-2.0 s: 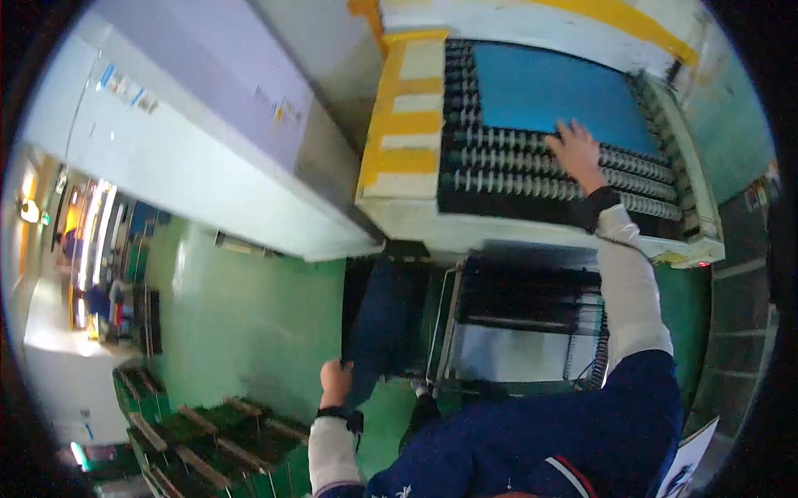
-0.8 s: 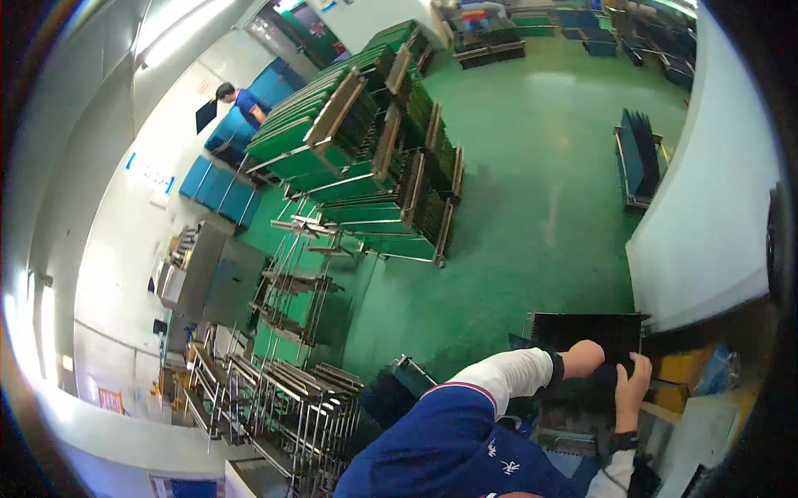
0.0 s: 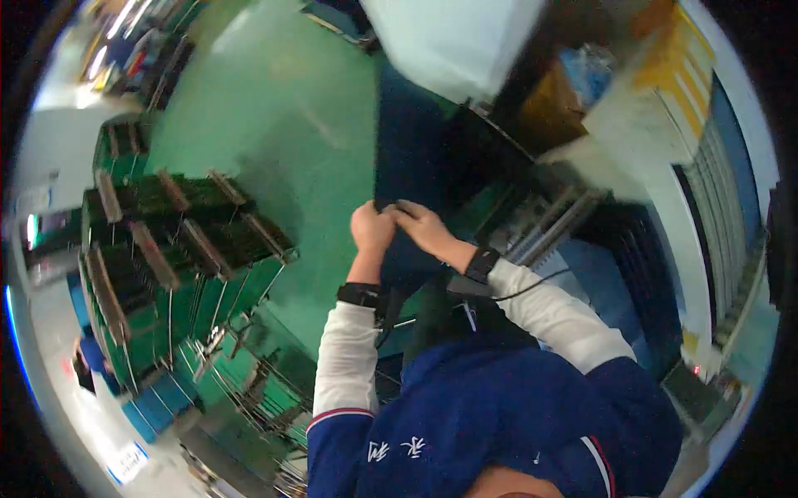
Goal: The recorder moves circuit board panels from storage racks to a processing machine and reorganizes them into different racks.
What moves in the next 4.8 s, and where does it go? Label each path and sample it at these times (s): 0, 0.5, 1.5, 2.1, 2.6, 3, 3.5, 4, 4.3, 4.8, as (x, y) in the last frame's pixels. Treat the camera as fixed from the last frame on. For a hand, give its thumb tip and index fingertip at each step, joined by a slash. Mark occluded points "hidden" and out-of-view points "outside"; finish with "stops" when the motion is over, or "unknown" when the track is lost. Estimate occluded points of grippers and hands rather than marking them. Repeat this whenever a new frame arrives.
stack of blue circuit board panels: (409, 168) (403, 198) (413, 201) (406, 196) (401, 202) (400, 193) (402, 198) (400, 189) (396, 194) (395, 194)
blue circuit board panel: hidden hidden hidden hidden (468, 198) (505, 222) (501, 228) (496, 211) stops
left hand: (389, 210)/(379, 212) (397, 219)/(387, 223) (407, 212)/(402, 212) (413, 209)/(409, 211) (395, 218)/(390, 216) (388, 206)/(385, 204) stops
right hand: (393, 217)/(395, 206) (395, 254)/(403, 218) (416, 251)/(419, 215) (436, 243)/(438, 211) (477, 236)/(483, 238) (492, 267)/(498, 273) (481, 259)/(488, 264) (480, 232)/(484, 240) (487, 230)/(490, 238) (473, 229)/(480, 236)

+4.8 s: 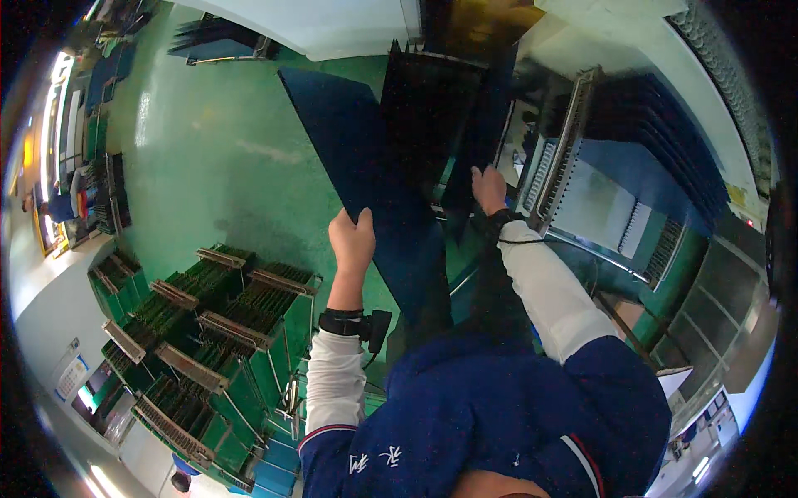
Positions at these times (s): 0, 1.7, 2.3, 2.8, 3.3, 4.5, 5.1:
stack of blue circuit board panels: (368, 187) (373, 171) (361, 175) (333, 198) (257, 239) (276, 234) (290, 228)
blue circuit board panel: hidden hidden (407, 151) (475, 144) (458, 136) (444, 123) (448, 117)
left hand: (366, 210)/(363, 209) (381, 201)/(372, 186) (379, 200)/(375, 198) (321, 221)/(319, 221) (255, 272)/(254, 267) (277, 273)/(276, 268) (290, 272)/(290, 272)
right hand: (473, 169)/(484, 173) (406, 264)/(403, 205) (442, 211)/(446, 195) (487, 190)/(499, 194) (464, 171)/(473, 171) (436, 148)/(445, 147) (428, 162)/(437, 163)

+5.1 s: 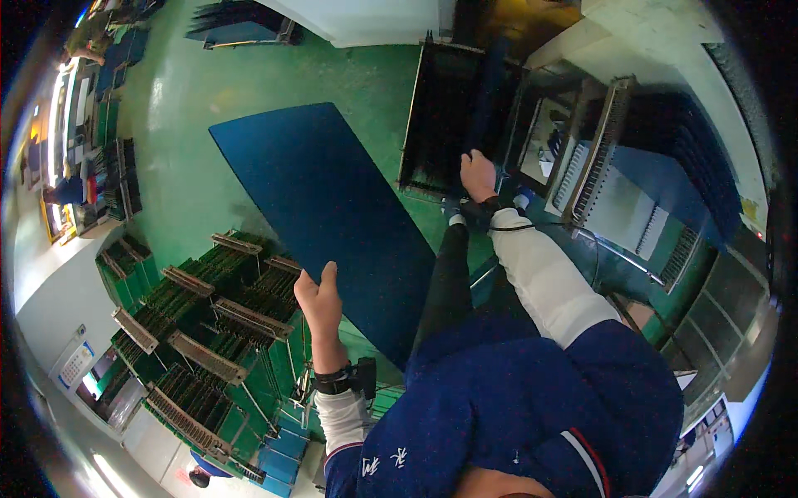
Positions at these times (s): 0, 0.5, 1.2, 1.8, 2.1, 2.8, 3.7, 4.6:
stack of blue circuit board panels: (330, 218) (355, 189) (488, 130) (511, 122) (503, 113) (349, 199) (351, 247) (346, 235)
blue circuit board panel: (484, 112) hidden hidden hidden hidden (502, 123) (498, 129) (504, 123)
left hand: (330, 264)/(329, 264) (361, 240)/(359, 239) (470, 185)/(462, 182) (493, 169)/(485, 165) (487, 160)/(480, 156) (360, 293)/(354, 285) (346, 313)/(342, 311) (341, 303)/(337, 296)
right hand: (462, 156)/(470, 158) (400, 260)/(399, 223) (444, 266)/(477, 200) (463, 240)/(496, 181) (483, 204)/(497, 172) (485, 145)/(496, 145) (498, 158)/(503, 165) (496, 168)/(502, 174)

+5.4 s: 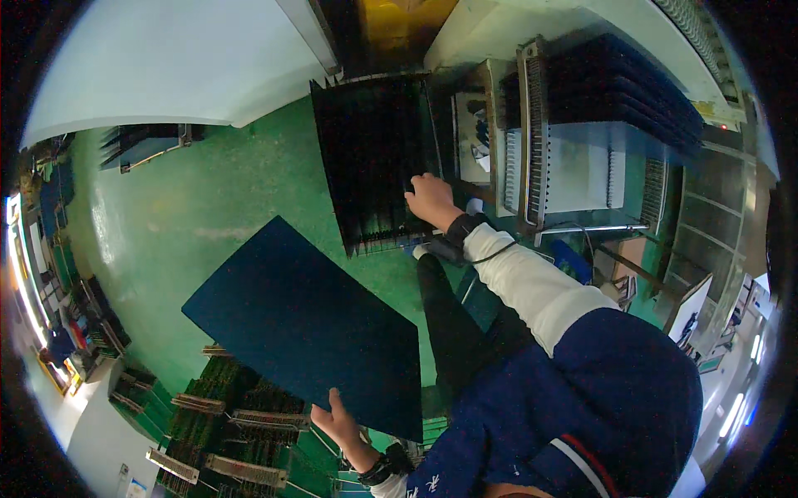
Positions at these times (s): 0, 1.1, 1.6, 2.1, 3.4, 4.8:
stack of blue circuit board panels: (314, 326) (454, 186) (448, 134) (436, 120) hidden hidden
blue circuit board panel: hidden hidden (651, 125) (651, 125) (614, 123) hidden
left hand: (331, 391)/(329, 388) (457, 256)/(449, 251) (455, 173)/(446, 170) (453, 162)/(441, 155) (458, 214)/(449, 219) (396, 273)/(393, 272)
right hand: (409, 194)/(419, 189) (482, 297)/(482, 292) (583, 285)/(572, 282) (693, 169)/(690, 158) (650, 154)/(651, 148) (693, 30)/(691, 32)

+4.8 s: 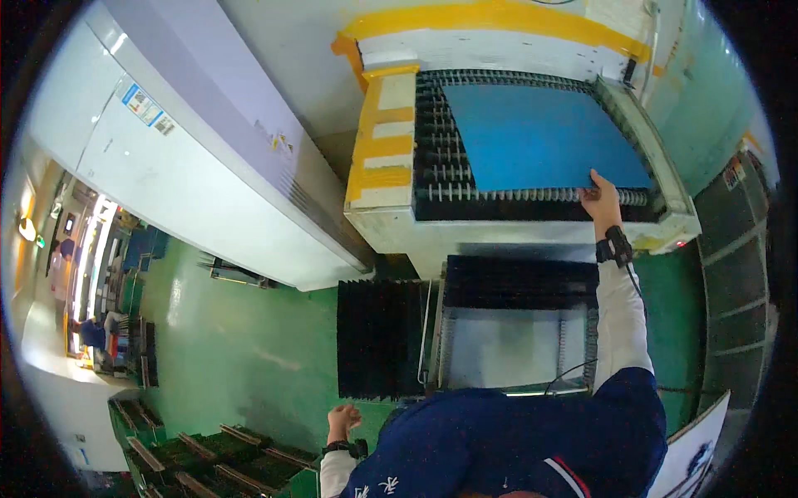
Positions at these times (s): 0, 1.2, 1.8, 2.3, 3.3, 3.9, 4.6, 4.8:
blue circuit board panel: (539, 137) (518, 98) stops
blue circuit board panel: hidden (506, 307) (497, 306) (504, 313) (549, 212) (556, 184) (484, 210) (484, 210)
left hand: (351, 406)/(352, 407) (358, 396)/(360, 398) (374, 418)/(378, 423) (381, 418)/(381, 423) (371, 419)/(376, 422) (379, 430)/(377, 431) (386, 423)/(388, 433) (387, 418)/(388, 426)
right hand: (592, 174)/(590, 179) (527, 310)/(528, 298) (543, 307)/(546, 295) (590, 288)/(594, 267) (587, 249)/(582, 246) (573, 229)/(572, 236) (554, 241)/(550, 247) (539, 273)/(541, 263)

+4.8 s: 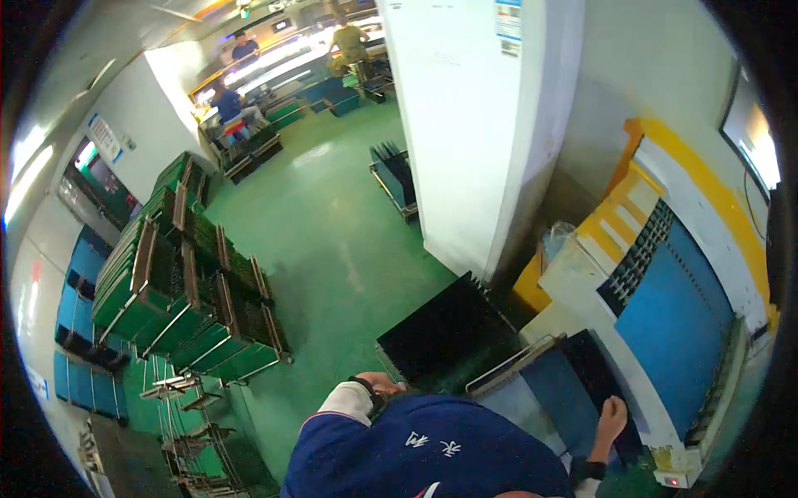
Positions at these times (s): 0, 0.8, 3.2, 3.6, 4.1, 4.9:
left hand: (399, 390)/(389, 395) (383, 394)/(377, 402) (358, 411)/(363, 415) (356, 409)/(362, 411) (360, 407)/(366, 409) (363, 405)/(368, 407)
right hand: (608, 403)/(615, 398) (593, 418)/(608, 409) (606, 416)/(614, 413) (600, 421)/(611, 415) stops

